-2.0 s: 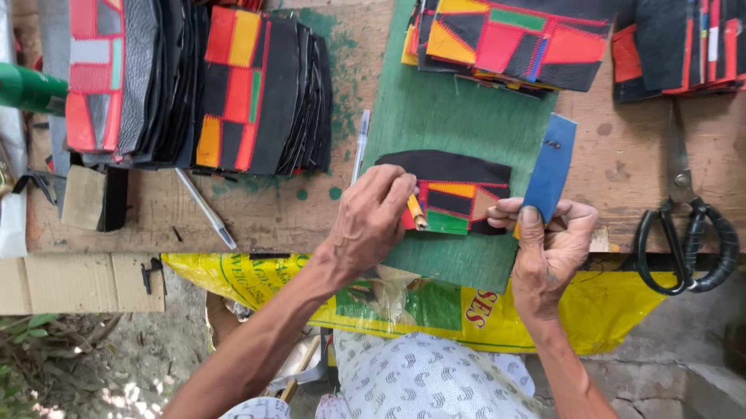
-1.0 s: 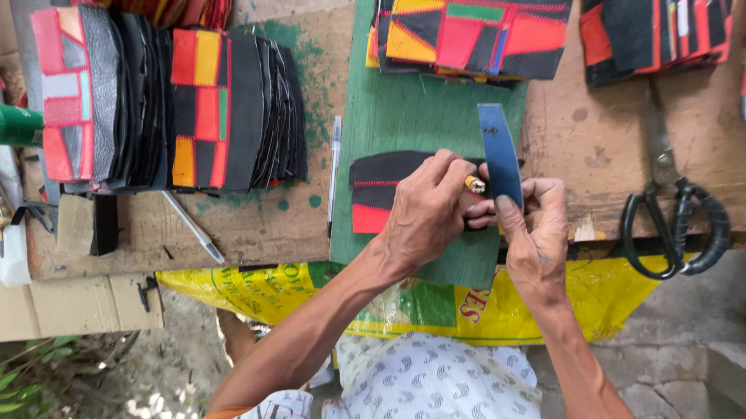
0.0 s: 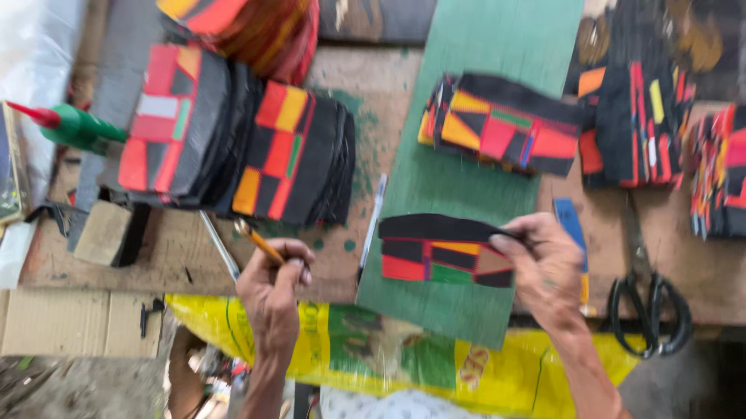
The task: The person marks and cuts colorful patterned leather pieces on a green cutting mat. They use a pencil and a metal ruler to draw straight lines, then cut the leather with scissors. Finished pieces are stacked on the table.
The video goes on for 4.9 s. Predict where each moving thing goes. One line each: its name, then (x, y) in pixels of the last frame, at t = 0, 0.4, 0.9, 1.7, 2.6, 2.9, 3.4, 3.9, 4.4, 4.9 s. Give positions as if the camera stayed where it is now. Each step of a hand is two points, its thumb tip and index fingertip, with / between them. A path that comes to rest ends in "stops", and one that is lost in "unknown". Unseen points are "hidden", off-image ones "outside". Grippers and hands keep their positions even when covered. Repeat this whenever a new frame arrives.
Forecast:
yellow pencil: (270, 250) (263, 194) (318, 120) (404, 207) (452, 173) (441, 180) (444, 198) (446, 199) stops
blue template strip with yellow tip: (572, 244) (572, 244) (572, 244) (572, 251) (479, 190) (466, 212) (455, 230) stops
patchwork leather piece with tan triangle: (446, 250) (516, 140) (515, 131) stops
patchwork leather piece with two yellow corners: (283, 154) (283, 154) (297, 169) (446, 256) (457, 252) (448, 249) stops
left hand: (294, 260)/(300, 252) (268, 203)/(269, 183) (296, 150)/(306, 103) (413, 222)/(403, 209) (435, 195)/(424, 193) (437, 204)/(441, 195) (435, 218)/(435, 211) stops
right hand: (503, 233)/(515, 225) (565, 119)/(582, 112) (521, 169)/(582, 42) (570, 278)/(589, 255) (519, 258)/(531, 243) (463, 295)/(452, 262) (456, 305)/(448, 265) stops

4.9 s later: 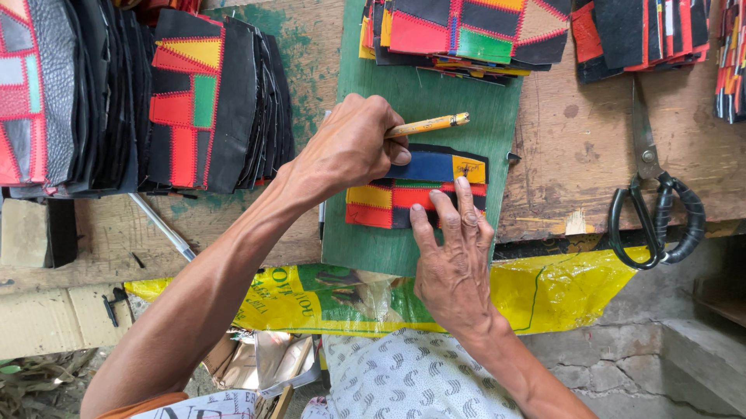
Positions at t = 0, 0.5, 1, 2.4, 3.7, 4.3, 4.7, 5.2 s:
yellow pencil: (413, 127) (408, 127) (409, 130) (410, 131) (535, 135) (548, 136) (545, 137) (528, 144)
blue template strip with yellow tip: (422, 166) (420, 167) (421, 166) (417, 166) (403, 160) (399, 160) (402, 160) (393, 163)
left hand: (400, 153)/(396, 147) (387, 157)/(391, 142) (384, 155)/(390, 145) (382, 151)/(386, 147) (497, 162)/(507, 152) (503, 151)/(520, 141) (495, 152)/(519, 136) (489, 158)/(508, 139)
right hand: (430, 246)/(414, 209) (430, 244)/(414, 208) (431, 241)/(416, 207) (436, 241)/(404, 175) (413, 226)/(410, 188) (414, 231)/(406, 191) (413, 228)/(409, 190) (416, 225)/(408, 184)

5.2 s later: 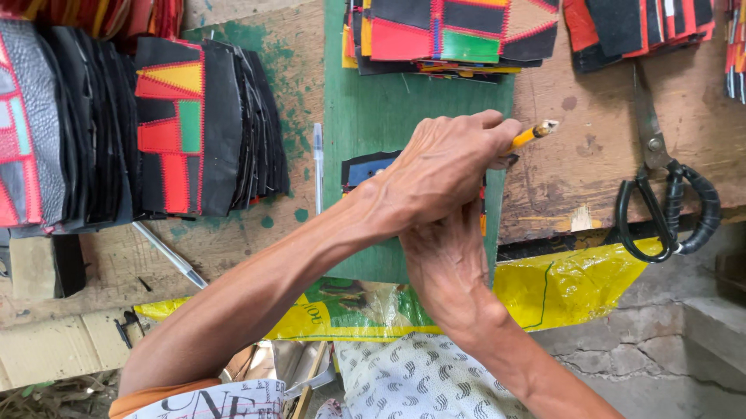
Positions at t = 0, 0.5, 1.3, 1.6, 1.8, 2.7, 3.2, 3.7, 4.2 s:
yellow pencil: (519, 141) (332, 150) (488, 138) (514, 148) (514, 138) (478, 133) (317, 166) (327, 165) (328, 176)
blue template strip with yellow tip: (382, 170) (407, 172) (404, 173) (376, 169) (375, 171) (413, 169) (405, 174) stops
left hand: (480, 158)/(497, 137) (348, 163)/(341, 152) (447, 157)/(462, 145) (480, 161)/(500, 143) (481, 170)/(502, 151) (447, 156)/(464, 132) (329, 174)/(328, 160) (334, 178)/(329, 168) (337, 179)/(333, 170)
right hand: (413, 229)/(401, 188) (421, 229)/(377, 175) (410, 232)/(398, 197) (407, 233)/(393, 192) (408, 227)/(397, 189) (411, 228)/(397, 194) (417, 229)/(373, 176) stops

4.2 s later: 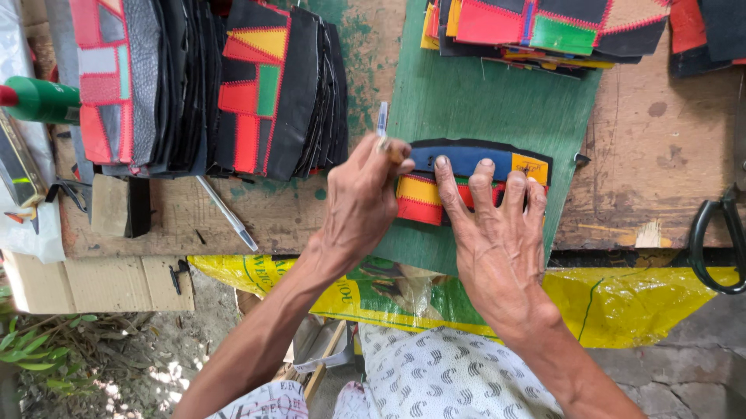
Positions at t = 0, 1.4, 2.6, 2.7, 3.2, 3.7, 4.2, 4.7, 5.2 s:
yellow pencil: (395, 155) (442, 131) (566, 168) (499, 97) (368, 148) (378, 150) (384, 149) (381, 144) (393, 136)
blue template strip with yellow tip: (476, 162) (486, 159) (414, 155) (489, 162) (558, 118) (569, 122) (568, 122) (568, 126) (567, 128)
left hand: (404, 160)/(403, 149) (469, 148)/(478, 134) (531, 170)/(548, 158) (498, 146)/(508, 130) (403, 155)/(400, 150) (411, 156)/(407, 148) (415, 154)/(410, 149) (413, 152)/(409, 148) (424, 150)/(416, 149)
right hand: (473, 223)/(442, 162) (464, 218)/(453, 165) (461, 218)/(457, 192) (483, 223)/(473, 178) (580, 153)/(601, 160) (593, 159)/(613, 170) stops

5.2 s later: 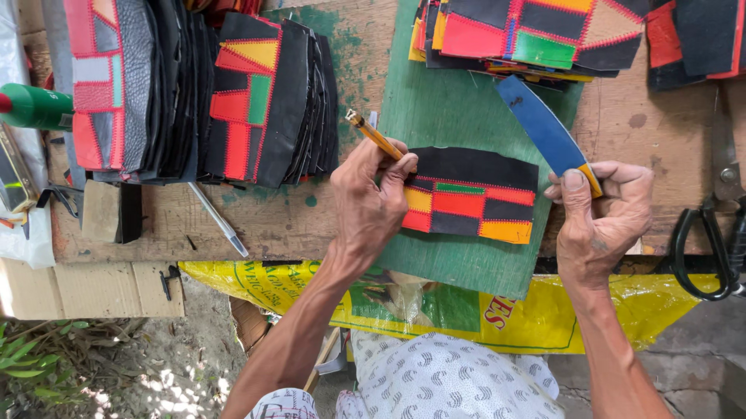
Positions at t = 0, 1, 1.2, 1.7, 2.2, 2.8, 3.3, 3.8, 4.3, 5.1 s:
yellow pencil: (381, 142) (375, 138) (463, 151) (474, 156) (499, 172) (330, 137) (371, 270) (330, 214) (408, 135) (418, 125)
blue template strip with yellow tip: (549, 135) (549, 125) (552, 125) (554, 129) (554, 134) (658, 146) (463, 283) (416, 203) (454, 167) (462, 163)
left hand: (411, 156)/(403, 155) (432, 147)/(430, 141) (497, 167)/(492, 158) (506, 171)/(500, 162) (507, 191)/(516, 174) (387, 171)/(397, 157) (402, 276)/(405, 262) (366, 218)/(371, 209) (412, 152)/(418, 141) (420, 151)/(426, 138)
right hand: (573, 170)/(593, 179) (574, 164)/(592, 173) (577, 166)/(595, 174) (578, 167)/(596, 175) (577, 169)/(596, 176) (669, 204)/(687, 208) (505, 292)/(504, 278) (499, 262)/(502, 239) (488, 243)/(484, 217) (493, 237)/(488, 215)

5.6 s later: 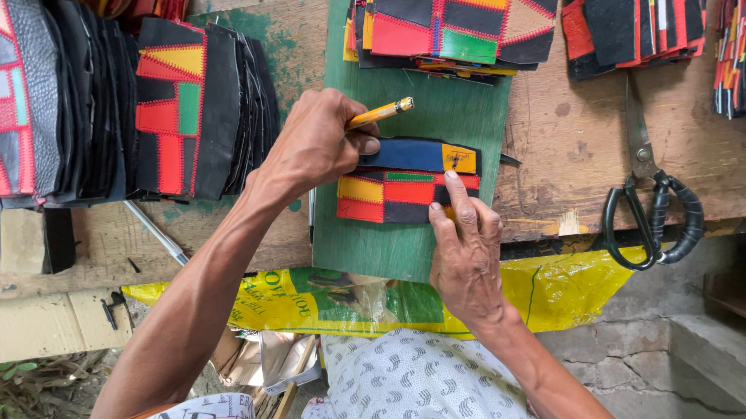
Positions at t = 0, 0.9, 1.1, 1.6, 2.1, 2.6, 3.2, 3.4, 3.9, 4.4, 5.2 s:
yellow pencil: (365, 118) (373, 121) (374, 119) (383, 123) (388, 127) (399, 95) (526, 127) (530, 135) (529, 138) (532, 121) (340, 134)
blue template strip with yellow tip: (414, 156) (415, 157) (416, 156) (418, 157) (415, 157) (425, 158) (391, 157) (389, 156) (389, 156) (384, 158) (413, 161)
left hand: (370, 143)/(372, 130) (372, 145)/(373, 134) (364, 146)/(367, 136) (366, 145)/(371, 137) (367, 150)/(367, 142) (391, 119)/(386, 99) (493, 155)/(499, 145) (495, 157)/(504, 147) (491, 145)/(507, 133) (489, 144)/(509, 126) (353, 146)/(344, 135)
right hand: (445, 231)/(436, 207) (446, 232)/(436, 206) (443, 235)/(435, 204) (440, 231)/(425, 172) (437, 233)/(422, 168) (426, 220)/(403, 161) (409, 220)/(406, 183) (408, 223)/(403, 191) (410, 222)/(406, 191) (411, 217)/(400, 171) (423, 219)/(385, 159)

